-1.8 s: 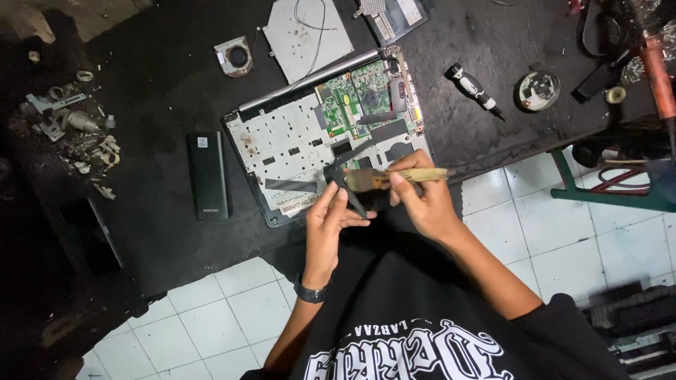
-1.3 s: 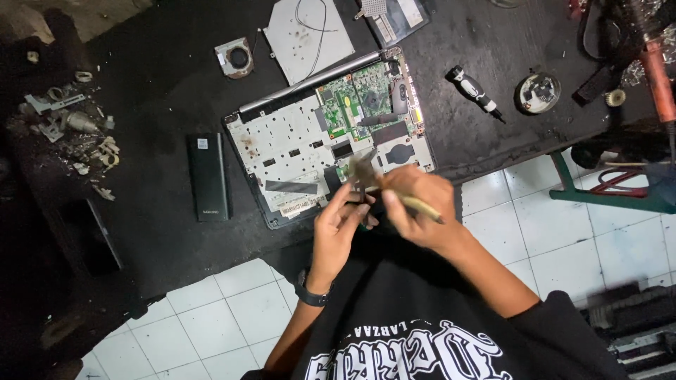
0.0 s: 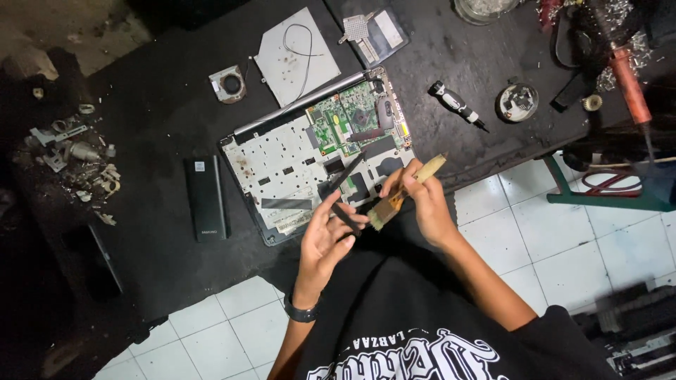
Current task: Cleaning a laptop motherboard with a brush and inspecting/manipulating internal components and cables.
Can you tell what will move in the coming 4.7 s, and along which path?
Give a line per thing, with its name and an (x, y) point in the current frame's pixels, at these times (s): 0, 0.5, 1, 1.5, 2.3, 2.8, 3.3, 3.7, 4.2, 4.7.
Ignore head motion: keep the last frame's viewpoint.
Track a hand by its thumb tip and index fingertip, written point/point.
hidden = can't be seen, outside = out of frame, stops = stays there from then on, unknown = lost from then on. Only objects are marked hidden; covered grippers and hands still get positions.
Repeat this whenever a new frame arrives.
wooden-handled paintbrush: (406, 192) (408, 183) (412, 185) (403, 189) (383, 193) (379, 196) (400, 187) (415, 177) (431, 162) (423, 130)
L-shaped black plastic strip: (332, 194) (342, 199) (346, 194) (346, 198) (346, 196) (354, 194) (343, 205) (341, 204) (317, 224) (265, 224)
left hand: (354, 239)/(337, 193) (316, 201)/(328, 198) (323, 201)/(334, 203) (342, 208)/(342, 200) (335, 207)/(333, 203) (338, 206)/(339, 205) (335, 211)/(333, 209) (318, 208)/(319, 200) (293, 217)/(296, 210) (255, 226)/(268, 222)
right hand: (404, 173)/(402, 189) (412, 179)/(405, 178) (417, 180)/(408, 174) (396, 189)/(399, 181) (370, 186)/(378, 191) (368, 189)/(373, 197) (382, 186)/(396, 191) (406, 171)/(408, 169) (427, 138)/(431, 158) (413, 118)/(436, 90)

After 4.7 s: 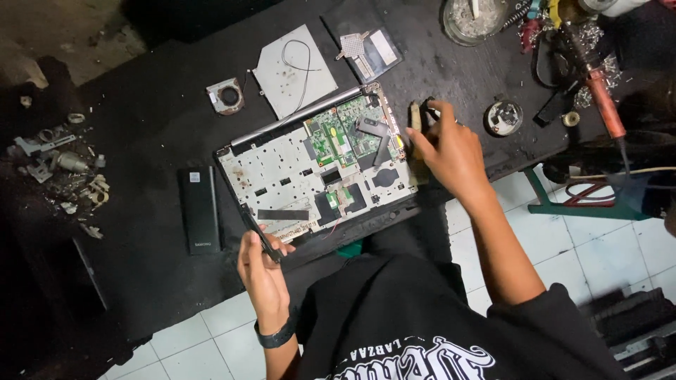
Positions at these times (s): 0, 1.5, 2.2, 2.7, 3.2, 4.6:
black and white screwdriver: (435, 113) (435, 113) (435, 113) (435, 113) (435, 113) (361, 139)
black plastic speaker piece with gray tape: (376, 137) (395, 78) (410, 58) stops
left hand: (253, 237)/(266, 233) (281, 227)/(294, 219) (286, 216)/(277, 193) (317, 207)/(301, 178) (315, 201)/(300, 175) (305, 195)/(296, 175)
right hand: (408, 132)/(429, 106) (409, 79)/(422, 47) (365, 136)/(366, 122) (338, 201)/(331, 177) (337, 197)/(332, 176) (348, 154)/(376, 115)

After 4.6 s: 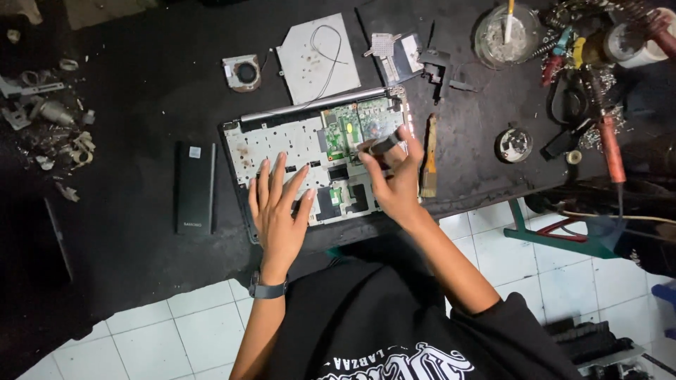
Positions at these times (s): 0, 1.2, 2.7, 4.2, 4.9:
black and white screwdriver: (382, 145) (368, 164) (371, 160) stops
left hand: (314, 191)/(308, 168) (311, 190)/(308, 169) (61, 234)/outside (60, 234)/(5, 240) (62, 236)/(16, 247)
right hand: (365, 157)/(404, 123) (363, 173)/(371, 157) (356, 168)/(377, 150) (354, 169)/(375, 156) (360, 168)/(379, 158)

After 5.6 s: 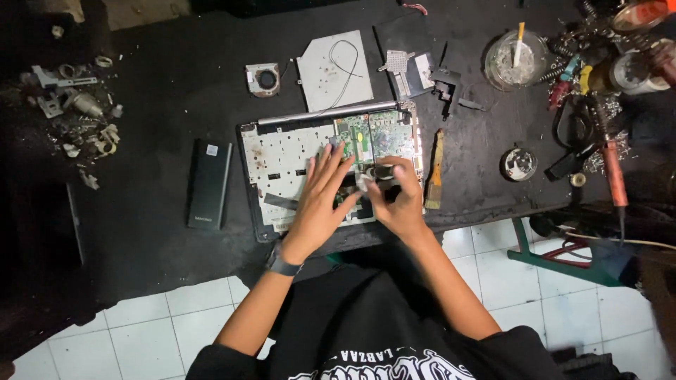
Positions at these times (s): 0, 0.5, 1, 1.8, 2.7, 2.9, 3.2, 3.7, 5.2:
black and white screwdriver: (380, 173) (384, 166) (400, 165) (405, 162) (392, 166) (394, 166) (396, 165) (429, 169) (438, 103)
left hand: (359, 194)/(355, 157) (365, 189)/(361, 160) (366, 183)/(360, 166) (357, 180)/(355, 177) (334, 71)/(340, 57) (333, 73)/(342, 60) (332, 72)/(339, 61) (372, 184)/(375, 161) (370, 188)/(368, 161)
right hand: (368, 179)/(396, 159) (371, 174)/(405, 152) (386, 174)/(430, 149) (389, 171)/(434, 142) (377, 178)/(413, 149) (379, 177)/(415, 148) (382, 177)/(420, 148) (404, 174)/(466, 159) (428, 110)/(464, 87)

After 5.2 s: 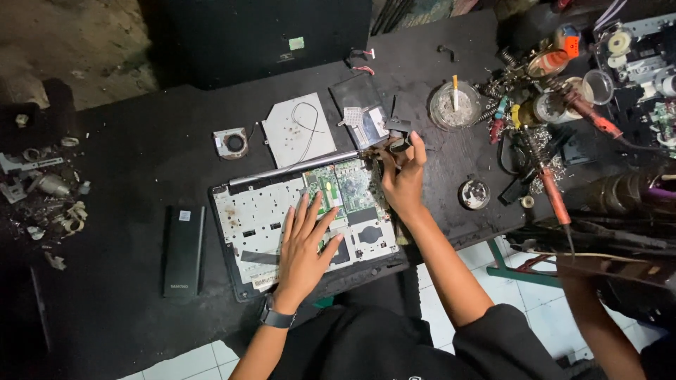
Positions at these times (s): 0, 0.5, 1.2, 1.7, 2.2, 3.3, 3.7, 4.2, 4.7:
right hand: (387, 153)/(414, 134) (389, 154)/(416, 136) (388, 153)/(417, 136) (377, 153)/(399, 128) (377, 155)/(400, 131) (378, 154)/(402, 132) (380, 153)/(410, 127) (377, 155)/(409, 131) (383, 155)/(417, 133)

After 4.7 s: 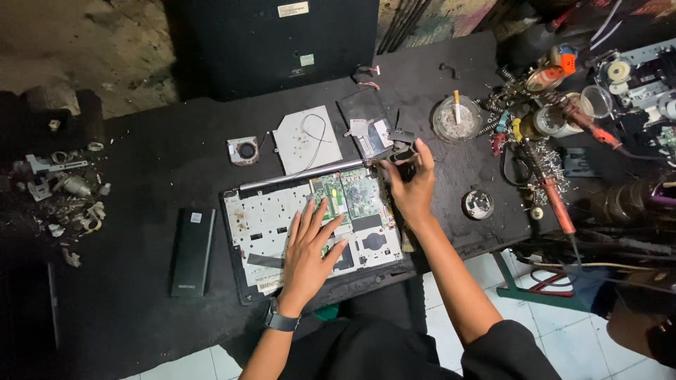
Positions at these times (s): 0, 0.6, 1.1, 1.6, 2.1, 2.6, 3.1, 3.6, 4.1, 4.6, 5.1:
black and white screwdriver: (400, 155) (400, 155) (436, 165) (389, 222) (378, 237) (372, 241) (374, 208) (328, 163) (328, 161) (325, 162) (322, 165)
left hand: (348, 239)/(344, 216) (348, 239)/(345, 216) (343, 231)/(342, 211) (349, 240)/(351, 237) (310, 165)/(314, 161) (311, 150)/(313, 148) (336, 237)/(327, 203) (339, 232)/(322, 215) stops
right hand: (387, 162)/(420, 140) (384, 164)/(416, 140) (407, 175)/(470, 158) (368, 237)/(422, 205) (367, 253)/(408, 224) (368, 254)/(397, 235) (354, 215)/(402, 192) (319, 172)/(338, 144) (320, 171)/(339, 141) (319, 171)/(333, 144) (317, 176)/(325, 151)

